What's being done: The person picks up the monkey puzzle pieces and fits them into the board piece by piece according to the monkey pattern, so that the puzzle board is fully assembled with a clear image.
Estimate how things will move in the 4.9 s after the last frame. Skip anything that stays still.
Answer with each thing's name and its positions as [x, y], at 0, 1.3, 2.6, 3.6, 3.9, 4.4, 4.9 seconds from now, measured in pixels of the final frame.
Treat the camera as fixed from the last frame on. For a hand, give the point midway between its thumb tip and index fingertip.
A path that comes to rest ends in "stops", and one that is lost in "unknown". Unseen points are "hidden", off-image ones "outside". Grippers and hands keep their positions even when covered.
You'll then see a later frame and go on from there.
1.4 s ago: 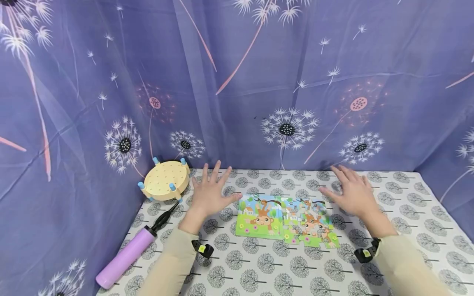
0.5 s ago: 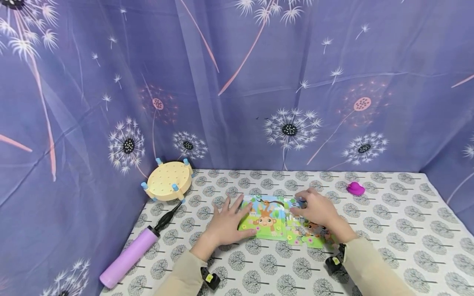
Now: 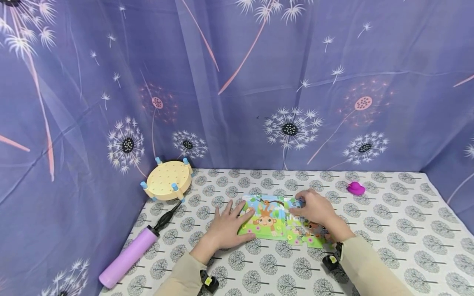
puzzle corner piece with green leaves: [294, 204] [291, 200] [251, 200] stops
right hand: [295, 205] [295, 199] [258, 202] [270, 201] [293, 202] [312, 203] [312, 204]

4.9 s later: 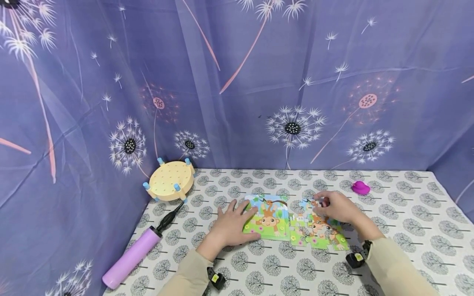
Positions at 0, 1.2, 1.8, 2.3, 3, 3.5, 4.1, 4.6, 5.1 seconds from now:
puzzle edge piece with monkey tail: [310, 205] [310, 204] [299, 201] [274, 203] [265, 202] stops
right hand: [315, 204] [317, 203] [307, 200] [284, 203] [275, 202] [276, 201] [282, 202] [306, 201] [331, 202]

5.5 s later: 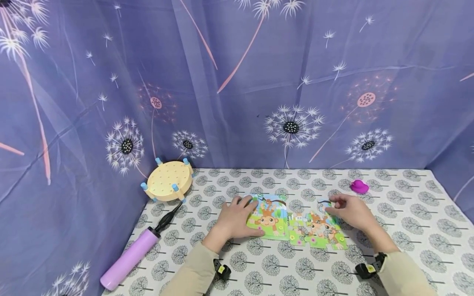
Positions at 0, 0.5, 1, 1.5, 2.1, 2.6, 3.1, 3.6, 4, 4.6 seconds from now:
puzzle corner piece with brown branch: [324, 206] [325, 206] [325, 204] [325, 203] [326, 201] [306, 199] [282, 201] stops
left hand: [264, 216] [264, 215] [272, 220] [272, 220] [270, 220] [273, 221] [275, 221] unknown
right hand: [329, 205] [327, 206] [328, 205] [330, 201] [332, 198] [311, 195] [289, 198] [283, 200] [283, 200] [291, 203]

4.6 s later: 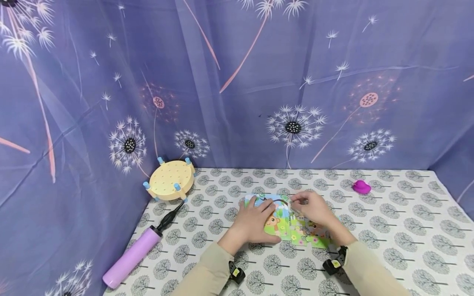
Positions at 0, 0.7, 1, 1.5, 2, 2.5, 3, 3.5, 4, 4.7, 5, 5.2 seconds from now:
puzzle edge piece with white house: [298, 219] [298, 219] [299, 219] [299, 218] [299, 219] [297, 217] [278, 213] [258, 214] [255, 213] stops
left hand: [281, 221] [276, 221] [271, 221] [261, 220] [257, 219] unknown
right hand: [293, 203] [303, 220] [303, 222] [304, 222] [305, 221] [304, 216] [286, 212] [267, 213] [262, 213] [265, 213] [273, 209] [285, 207]

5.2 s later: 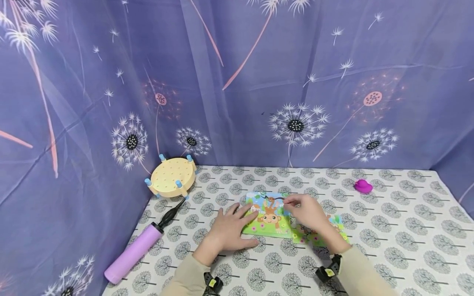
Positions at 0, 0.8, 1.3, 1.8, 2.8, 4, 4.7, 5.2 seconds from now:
puzzle piece with orange monkey body: [319, 218] [319, 218] [318, 218] [318, 218] [316, 217] [273, 208] [269, 210] [270, 210]
right hand: [286, 205] [320, 217] [321, 223] [321, 223] [319, 215] [280, 208] [273, 208] [279, 209]

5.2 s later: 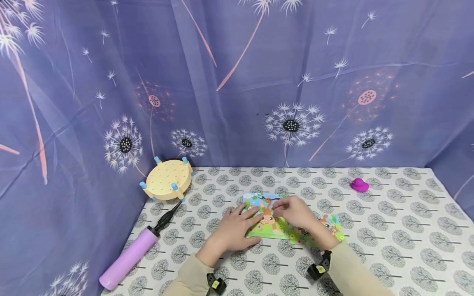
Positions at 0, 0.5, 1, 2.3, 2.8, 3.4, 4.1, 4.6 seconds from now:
puzzle edge piece with green tree: [330, 220] [331, 220] [331, 220] [331, 220] [326, 216] [301, 214] [278, 212] [277, 211]
right hand: [276, 210] [307, 209] [336, 221] [340, 219] [334, 214] [309, 212] [285, 212] [283, 211]

